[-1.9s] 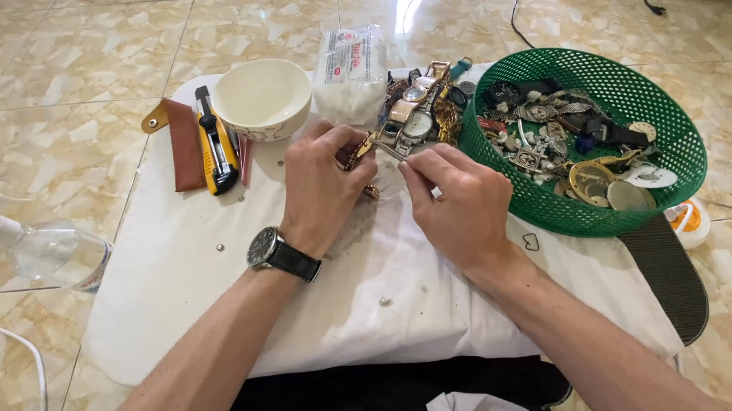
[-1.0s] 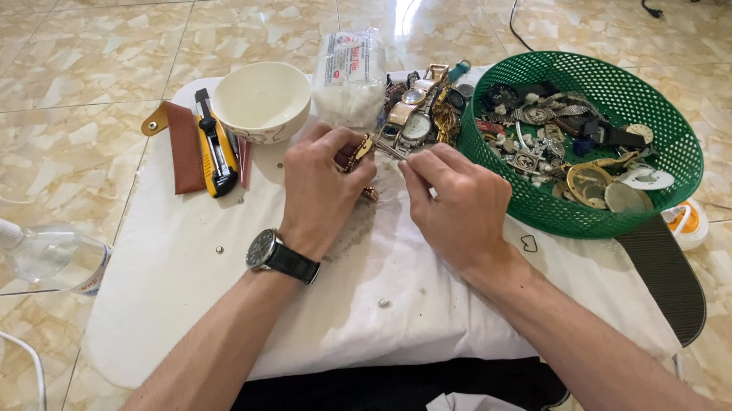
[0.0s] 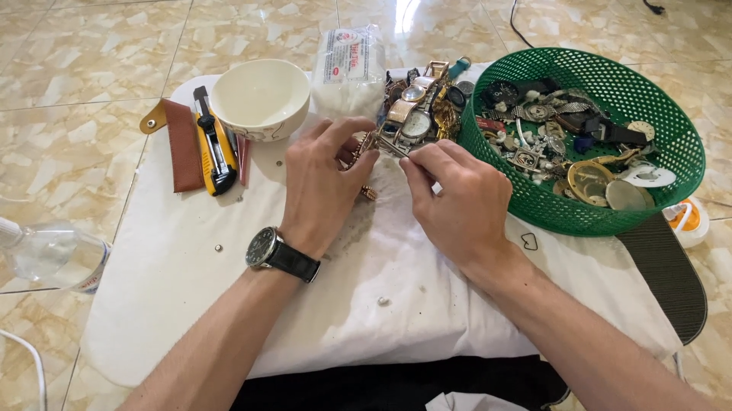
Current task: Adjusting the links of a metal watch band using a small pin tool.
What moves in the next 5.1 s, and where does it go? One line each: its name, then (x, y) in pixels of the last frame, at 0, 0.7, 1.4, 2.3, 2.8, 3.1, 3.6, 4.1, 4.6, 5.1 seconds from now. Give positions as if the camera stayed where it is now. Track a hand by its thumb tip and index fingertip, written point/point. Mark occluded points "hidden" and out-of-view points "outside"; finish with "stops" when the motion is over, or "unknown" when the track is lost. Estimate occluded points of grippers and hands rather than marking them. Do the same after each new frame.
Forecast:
left hand: (373, 152)/(373, 125) (375, 154)/(372, 134) (375, 153)/(367, 128) (370, 158)/(352, 110) (369, 159)/(351, 111) (370, 159)/(350, 111) (370, 159)/(348, 108) (371, 160)/(351, 123) (363, 166)/(349, 126) (362, 166)/(346, 125)

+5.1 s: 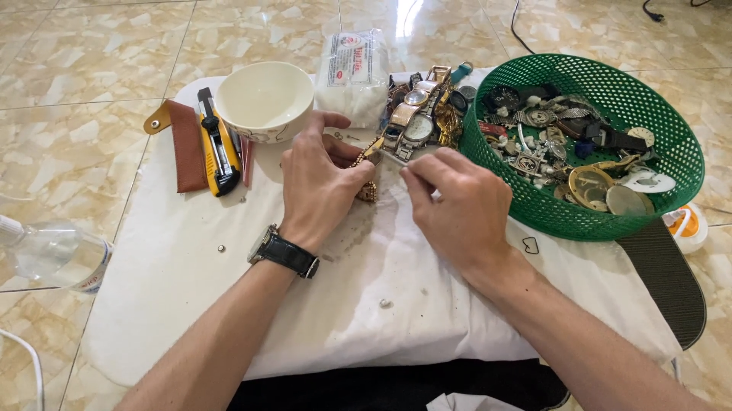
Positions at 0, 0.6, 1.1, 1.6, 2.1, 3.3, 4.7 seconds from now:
left hand: (364, 168)/(348, 126) (365, 169)/(353, 127) (366, 162)/(353, 117) (369, 164)/(359, 136) (375, 156)/(369, 139) (369, 137)/(359, 114) (344, 126)/(365, 113)
right hand: (400, 170)/(406, 174) (408, 168)/(411, 172) (410, 163)/(410, 168) (409, 163)/(412, 168) (406, 167)/(406, 173) (408, 156)/(408, 163) (398, 168)/(400, 173)

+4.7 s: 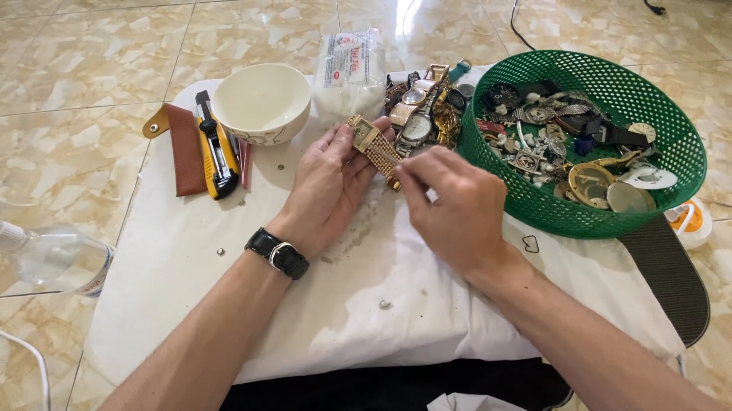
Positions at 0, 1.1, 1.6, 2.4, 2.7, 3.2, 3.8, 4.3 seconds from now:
gold metal-band watch: (374, 146) (372, 145) (373, 144) (380, 153) (377, 151) (383, 154) stops
thin metal tweezers: (396, 162) (399, 160) (397, 152) (406, 148) stops
left hand: (342, 126)/(363, 114) (342, 125)/(367, 115) (343, 121)/(367, 115) (364, 126)/(375, 113) (356, 124)/(370, 112) (372, 119)/(388, 105) (375, 123)/(387, 110) (372, 131)/(383, 114)
right hand: (396, 168)/(398, 173) (399, 166)/(401, 170) (406, 161)/(406, 166) (411, 155)/(413, 159) stops

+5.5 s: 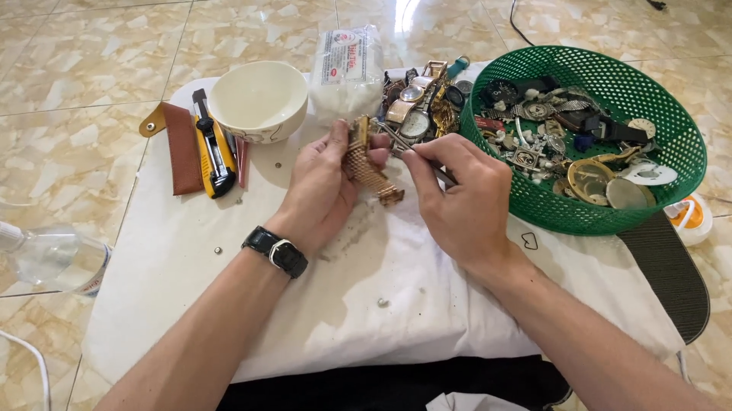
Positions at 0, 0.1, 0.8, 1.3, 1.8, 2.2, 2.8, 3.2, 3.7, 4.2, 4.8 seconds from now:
thin metal tweezers: (405, 145) (397, 147) (387, 144) (385, 156) (382, 159) (386, 154) (379, 158) (401, 144) (399, 152) (399, 144) (389, 146)
left hand: (336, 120)/(363, 128) (333, 121)/(358, 132) (339, 122)/(357, 135) (343, 122)/(360, 142) (344, 122)/(359, 142) (345, 119)/(360, 138) (330, 106)/(377, 126) (357, 112)/(369, 110) (354, 113)/(361, 123) stops
right hand: (407, 149)/(410, 154) (400, 154)/(405, 159) (394, 153)/(400, 160) (392, 163)/(393, 172) (392, 167)/(389, 177) (394, 160)/(392, 169) (388, 165)/(392, 171) (402, 151)/(409, 156) (398, 157)/(405, 161) (408, 152)/(403, 150) (397, 154)/(399, 155)

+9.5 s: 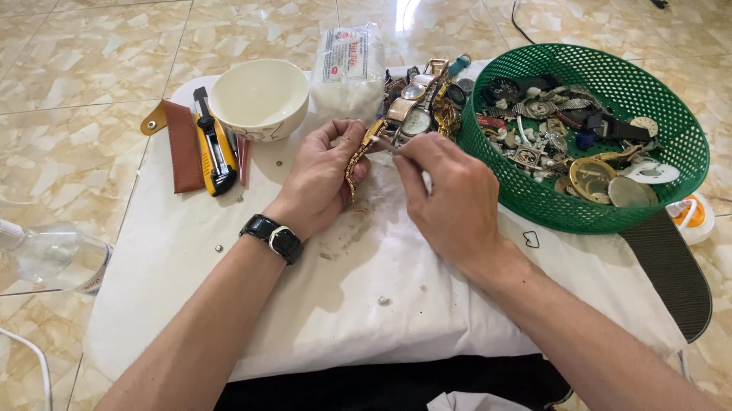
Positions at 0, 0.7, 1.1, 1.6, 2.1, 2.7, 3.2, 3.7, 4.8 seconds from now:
gold metal-band watch: (361, 148) (362, 149) (364, 150) (359, 160) (360, 165) (361, 166) (362, 168) (361, 154) (356, 153)
thin metal tweezers: (390, 147) (394, 143) (416, 139) (412, 153) (413, 156) (413, 158) (411, 160) (413, 146) (390, 148)
left hand: (356, 117)/(362, 126) (359, 116)/(367, 127) (358, 112)/(368, 131) (356, 109)/(373, 141) (362, 110)/(370, 142) (366, 111)/(376, 144) (367, 116)/(373, 148) (357, 134)/(365, 131) (350, 113)/(368, 134)
right hand: (395, 156)/(397, 161) (402, 151)/(404, 152) (413, 147)/(418, 145) (403, 153)/(402, 151) (403, 157)/(400, 152) (405, 155)/(402, 151) (405, 158)/(400, 156) (409, 147)/(410, 146) (396, 152)/(396, 152)

